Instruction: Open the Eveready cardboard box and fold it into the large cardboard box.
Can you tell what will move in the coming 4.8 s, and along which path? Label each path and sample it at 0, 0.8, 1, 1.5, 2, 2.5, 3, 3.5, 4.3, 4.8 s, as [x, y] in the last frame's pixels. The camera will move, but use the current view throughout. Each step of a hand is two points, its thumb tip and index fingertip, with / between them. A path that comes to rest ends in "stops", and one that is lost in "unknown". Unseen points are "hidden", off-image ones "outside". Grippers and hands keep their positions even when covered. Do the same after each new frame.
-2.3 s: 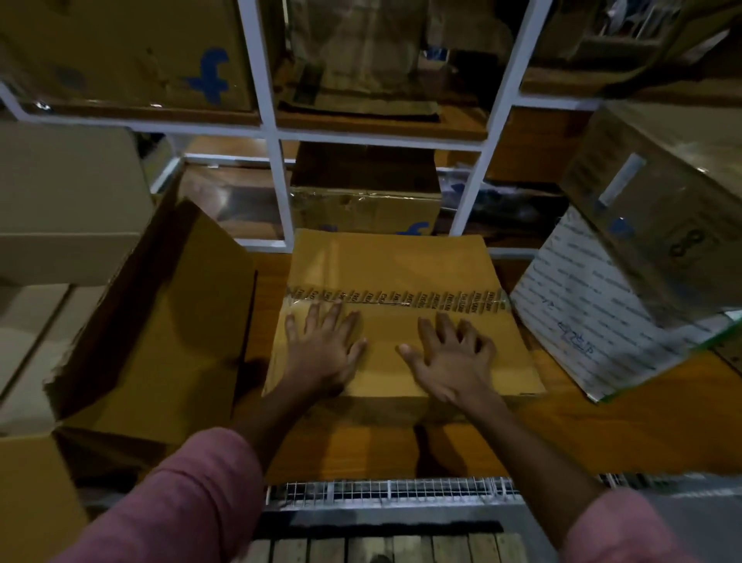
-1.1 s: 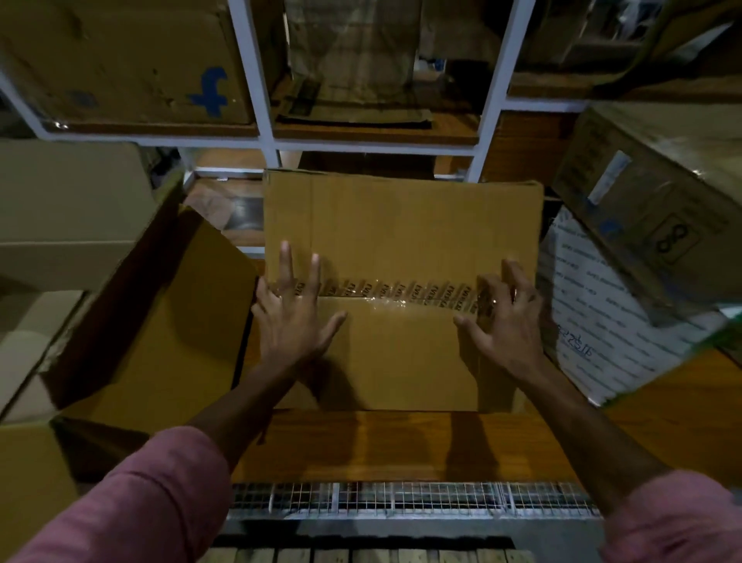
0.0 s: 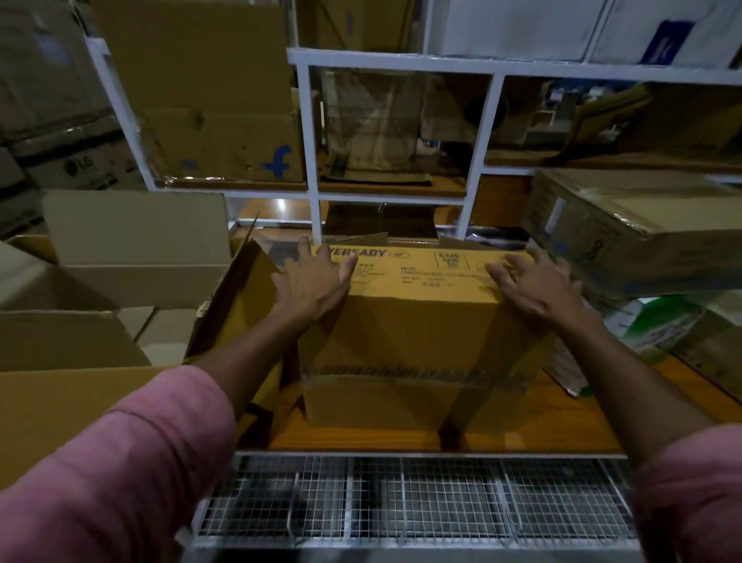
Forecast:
yellow-brown Eveready cardboard box: [420, 331] [419, 323] [417, 307] [397, 326] [396, 330] [399, 326] [392, 326] [390, 327] [393, 321] [383, 327]
left hand: [354, 255]/[326, 246] [367, 257]/[339, 239] [365, 253]/[334, 235] [356, 355]/[340, 334] [372, 364]/[356, 341] [395, 362]/[396, 351] [385, 360]/[380, 350] [379, 360]/[372, 350] [345, 314]/[343, 303] [305, 358]/[292, 333]
right hand: [490, 264]/[508, 256] [467, 254]/[490, 247] [471, 253]/[496, 244] [453, 358]/[469, 343] [436, 362]/[456, 359] [394, 370]/[394, 359] [408, 355]/[413, 329] [457, 348]/[476, 343] [381, 357]/[387, 365] [383, 361]/[391, 357]

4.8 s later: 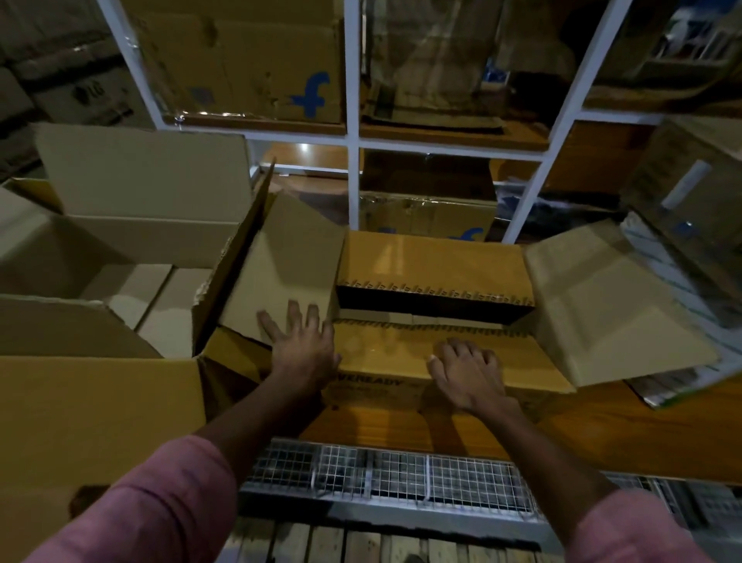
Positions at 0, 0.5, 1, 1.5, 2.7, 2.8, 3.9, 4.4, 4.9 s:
yellow-brown Eveready cardboard box: [435, 316] [439, 314] [454, 338] [436, 356] [434, 358] [434, 357] [437, 325] [434, 338] [428, 355]
left hand: [341, 349]/[325, 315] [396, 331]/[381, 314] [457, 276]/[432, 295] [402, 392]/[387, 387] [411, 361]/[397, 345] [413, 359]/[400, 350] [432, 288]/[418, 248] [418, 362]/[400, 314] [372, 444]/[343, 383]
right hand: [433, 357]/[440, 349] [426, 308]/[436, 312] [472, 274]/[478, 289] [442, 398]/[446, 399] [432, 363]/[436, 371] [429, 366]/[434, 344] [437, 285]/[444, 250] [470, 363]/[482, 336] [501, 456]/[537, 407]

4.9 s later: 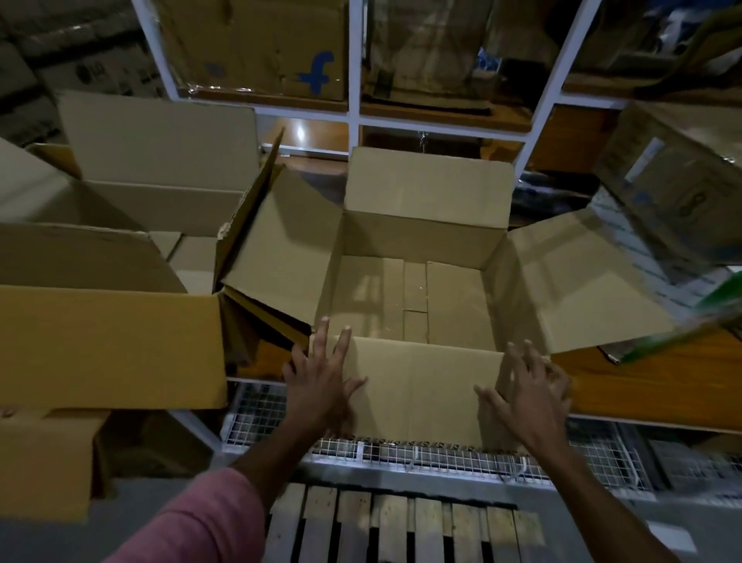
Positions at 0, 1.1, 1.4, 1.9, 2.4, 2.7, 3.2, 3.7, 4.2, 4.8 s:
yellow-brown Eveready cardboard box: [417, 302] [443, 271] [452, 200] [249, 42] outside outside [1, 136] [8, 162] [34, 182] [13, 194]
left hand: [367, 376]/[343, 325] [364, 334]/[327, 302] [341, 278]/[298, 221] [122, 157]/[23, 93] outside outside outside outside outside outside
right hand: [478, 388]/[510, 349] [526, 351]/[564, 332] [563, 312]/[613, 284] [400, 163]/[467, 122] [75, 116]/[143, 74] [32, 123]/[98, 79] [85, 170]/[148, 134] [91, 147]/[163, 175] [123, 167]/[169, 192] [122, 218]/[158, 223]

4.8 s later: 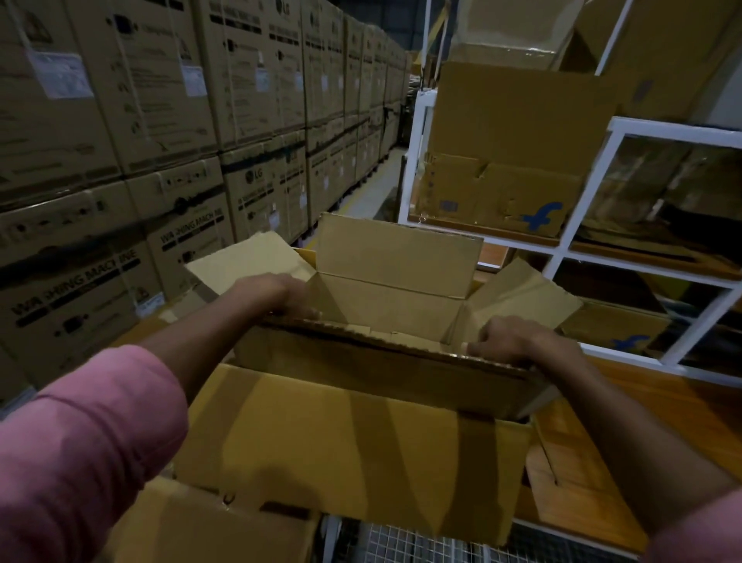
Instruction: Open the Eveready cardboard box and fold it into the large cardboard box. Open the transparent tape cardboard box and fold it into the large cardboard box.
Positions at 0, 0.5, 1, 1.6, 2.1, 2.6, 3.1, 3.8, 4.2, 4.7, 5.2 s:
yellow-brown Eveready cardboard box: [388, 316] [390, 326] [386, 330] [381, 352] [378, 368] [376, 377] [380, 373] [360, 334] stops
left hand: [319, 313]/[297, 309] [365, 322]/[346, 328] [356, 340]/[333, 347] [390, 316]/[375, 310] [401, 275]/[396, 239] [399, 277]/[398, 241] [411, 275]/[406, 245] [518, 312]/[514, 264] [678, 372]/[677, 309] outside outside
right hand: [462, 343]/[484, 350] [438, 329]/[444, 353] [433, 350]/[443, 361] [414, 317]/[416, 290] [426, 276]/[430, 243] [427, 275]/[429, 242] [433, 260]/[433, 250] [522, 291]/[535, 261] [719, 343]/[737, 323] outside outside

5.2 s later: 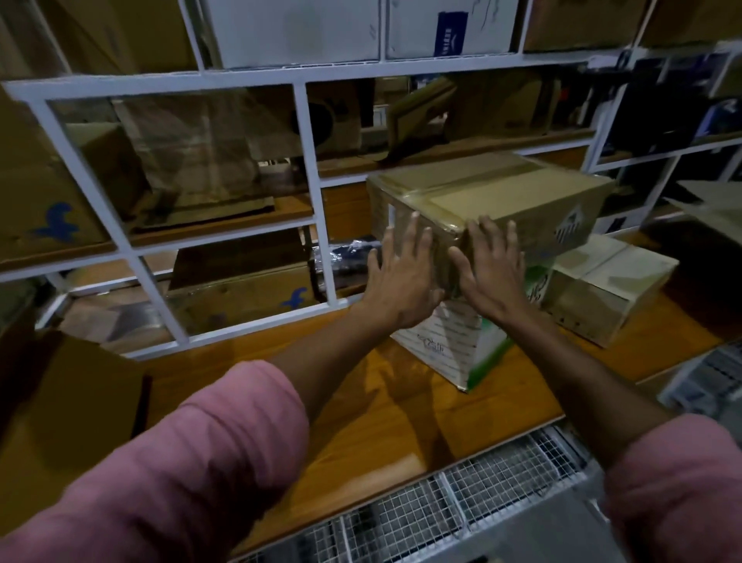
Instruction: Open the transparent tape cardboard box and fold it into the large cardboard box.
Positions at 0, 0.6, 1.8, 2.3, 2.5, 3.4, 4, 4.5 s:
brown box with transparent tape and hazard label: [489, 215] [478, 230] [456, 232] [423, 228] [372, 226] [289, 347] [277, 340] [279, 382]
left hand: [444, 290]/[425, 226] [413, 268]/[392, 226] [394, 242]/[385, 227] [377, 274]/[353, 226] [319, 289]/[287, 236] [169, 442]/[136, 406] [178, 411]/[149, 386] [177, 432]/[164, 432]
right hand: [456, 246]/[470, 220] [452, 248]/[458, 221] [522, 249]/[552, 206] [491, 253]/[523, 216] [437, 259]/[466, 217] [302, 406]/[326, 362] [303, 376]/[324, 344] [307, 388]/[321, 388]

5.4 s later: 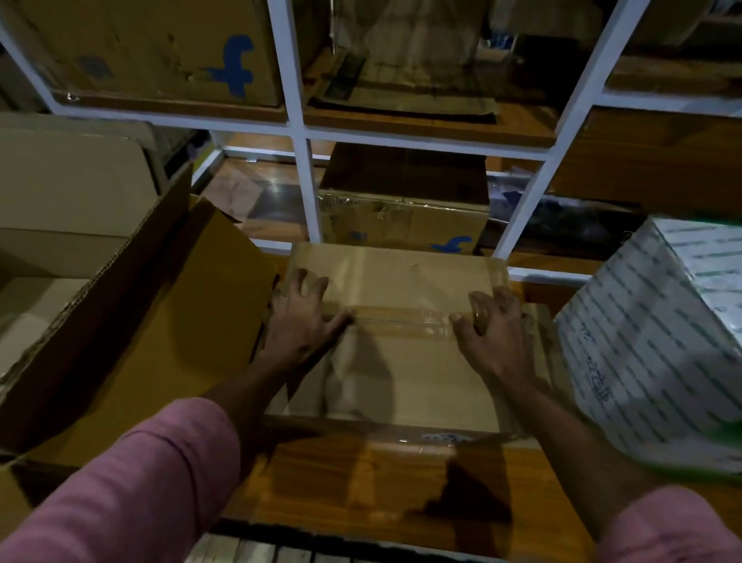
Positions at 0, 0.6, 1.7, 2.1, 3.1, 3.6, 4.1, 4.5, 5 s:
brown box with transparent tape and hazard label: [400, 342] [413, 372] [423, 383] [434, 396] [445, 448] [420, 484] [405, 398] [407, 379] [407, 367]
left hand: [351, 307]/[325, 281] [345, 349]/[313, 301] [373, 329]/[340, 270] [367, 342]/[347, 257] [322, 401]/[285, 369] [302, 523]/[318, 388] [327, 464]/[317, 427] [397, 440]/[384, 392] [405, 421]/[389, 377]
right hand: [457, 315]/[474, 296] [488, 358]/[536, 309] [481, 349]/[513, 286] [508, 359]/[557, 255] [589, 461]/[638, 468] outside/[539, 439] [472, 478]/[490, 456] [461, 445]/[481, 417] [534, 401]/[549, 394]

